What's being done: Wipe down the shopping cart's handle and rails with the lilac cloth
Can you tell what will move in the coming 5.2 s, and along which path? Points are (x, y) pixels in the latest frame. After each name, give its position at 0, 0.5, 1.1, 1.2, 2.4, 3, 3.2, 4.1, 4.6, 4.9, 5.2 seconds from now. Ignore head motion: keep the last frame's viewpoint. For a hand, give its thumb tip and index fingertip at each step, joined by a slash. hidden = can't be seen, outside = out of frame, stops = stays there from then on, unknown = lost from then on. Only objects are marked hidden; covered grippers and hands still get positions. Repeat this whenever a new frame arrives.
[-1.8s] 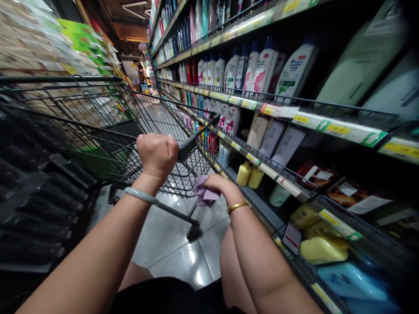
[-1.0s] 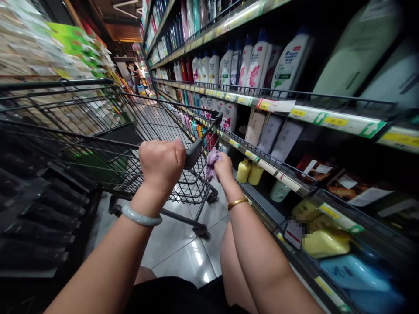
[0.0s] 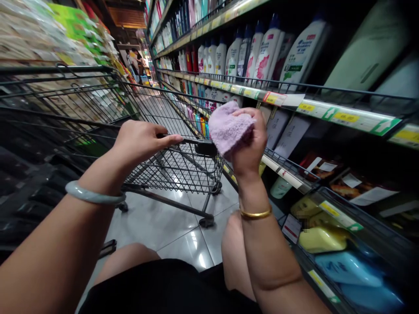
black wire shopping cart: (141, 135) (130, 139) (123, 136) (124, 137) (125, 137) (118, 136) (118, 136) (109, 146) (108, 144) (101, 146) (99, 146)
lilac cloth: (227, 135) (216, 135) (212, 136) (198, 142) (185, 163) (178, 174) (193, 171) (198, 175) (188, 170) (175, 166) (147, 164)
left hand: (182, 138)/(163, 144) (181, 135)/(160, 145) (185, 132)/(165, 143) (184, 131)/(165, 143) (167, 123)/(164, 140) (166, 135)/(164, 117) (191, 177)/(179, 140) (195, 182)/(196, 170) (180, 180)/(182, 168) (171, 177)/(169, 167) (146, 172)/(142, 163)

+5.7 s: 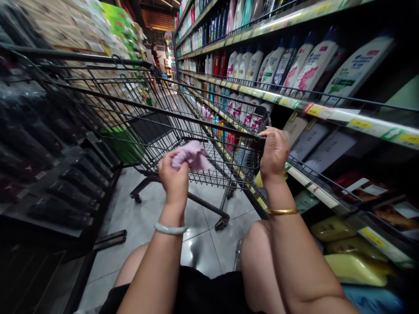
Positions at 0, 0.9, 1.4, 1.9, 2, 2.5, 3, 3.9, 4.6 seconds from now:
black wire shopping cart: (165, 133) (176, 131) (182, 135) (188, 133) (187, 134) (188, 133) (185, 132) (185, 134) (196, 138)
lilac cloth: (191, 156) (203, 160) (195, 158) (182, 141) (213, 152) (195, 157) (190, 163) (208, 164) (220, 181)
left hand: (186, 165)/(185, 154) (198, 169)/(199, 158) (192, 169)/(192, 158) (182, 153)/(178, 141) (206, 163)/(209, 152) (192, 167)/(191, 159) (188, 168)/(187, 160) (209, 173)/(205, 160) (221, 180)/(222, 174)
right hand: (273, 134)/(260, 136) (238, 130)/(238, 130) (266, 128)/(264, 133) (234, 136)/(236, 123) (234, 136)/(237, 123) (234, 137)/(237, 123) (234, 137)/(236, 123) (224, 154)/(217, 143) (219, 153)/(211, 147)

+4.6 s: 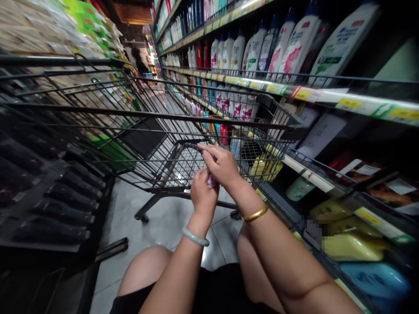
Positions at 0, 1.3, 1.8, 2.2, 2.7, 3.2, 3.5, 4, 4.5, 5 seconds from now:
black wire shopping cart: (177, 140) (190, 143) (177, 140) (165, 141) (164, 147) (158, 142) (157, 144) (155, 142) (158, 144) (160, 140)
lilac cloth: (211, 181) (227, 157) (210, 165) (192, 172) (174, 160) (174, 151) (175, 151) (174, 166) (171, 172) (170, 165)
left hand: (212, 179)/(212, 173) (203, 158)/(202, 156) (201, 163)/(204, 161) (175, 164)/(178, 162) (165, 169)/(169, 164) (154, 153)/(158, 153) (154, 155)/(159, 156) (152, 152)/(156, 153) stops
right hand: (204, 153)/(196, 147) (222, 169)/(217, 164) (206, 178)/(198, 171) (192, 181)/(181, 176) (179, 171)/(165, 160) (174, 170)/(164, 160) (172, 168)/(163, 157) (168, 182)/(163, 178) (166, 183)/(164, 179) (165, 181)/(161, 177)

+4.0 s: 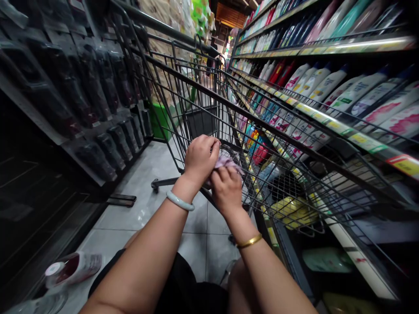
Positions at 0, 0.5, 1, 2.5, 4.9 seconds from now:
lilac cloth: (227, 165) (218, 169) (221, 161) (230, 159) (220, 153)
left hand: (217, 143)/(218, 146) (217, 142)/(218, 146) (216, 142)/(218, 145) (236, 167)/(233, 142) (226, 153)/(213, 145)
right hand: (214, 176)/(211, 171) (209, 176)/(208, 171) (209, 174)/(207, 167) (225, 159)/(232, 156) unknown

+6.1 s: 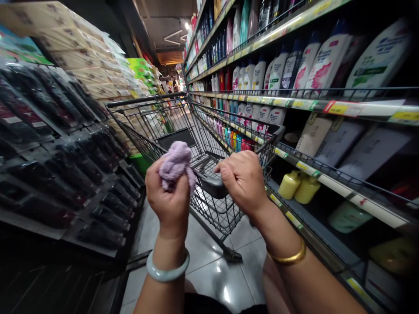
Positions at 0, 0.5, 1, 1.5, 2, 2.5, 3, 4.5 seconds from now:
black wire shopping cart: (196, 157) (224, 146) (249, 145) (218, 151) (201, 159) (194, 163) (198, 161) (211, 162)
lilac cloth: (176, 166) (212, 154) (255, 140) (273, 143) (231, 172) (227, 165) (235, 163) (272, 160)
right hand: (221, 163)/(216, 176) (216, 161)/(209, 155) (252, 147)/(248, 114) (255, 150)/(254, 130) (234, 169)/(229, 150) (232, 171)/(219, 157) (229, 171)/(217, 158) (275, 152)/(279, 144)

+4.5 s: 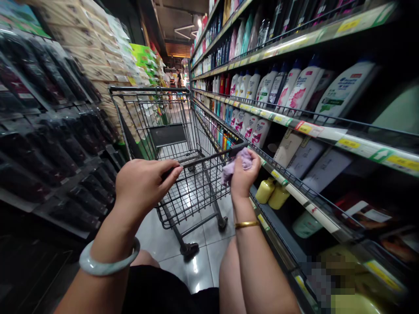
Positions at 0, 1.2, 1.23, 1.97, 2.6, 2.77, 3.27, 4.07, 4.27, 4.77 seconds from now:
black wire shopping cart: (182, 157) (183, 156) (183, 156) (175, 157) (150, 161) (145, 161) (139, 167) stops
lilac cloth: (238, 164) (189, 186) (182, 195) (192, 186) (196, 163) (196, 163) (196, 165) (197, 167) (202, 157) (215, 156)
left hand: (181, 167)/(176, 169) (183, 165)/(173, 175) (183, 165)/(174, 174) (187, 163)/(179, 169) (179, 164)/(177, 170) (178, 165)/(179, 171) (168, 171)/(171, 170) (163, 174)/(165, 174) (163, 174)/(165, 175) (147, 173)/(145, 188)
right hand: (241, 157)/(246, 151) (186, 190)/(178, 186) (181, 194)/(173, 192) (180, 193)/(172, 192) (188, 156)/(183, 155) unknown

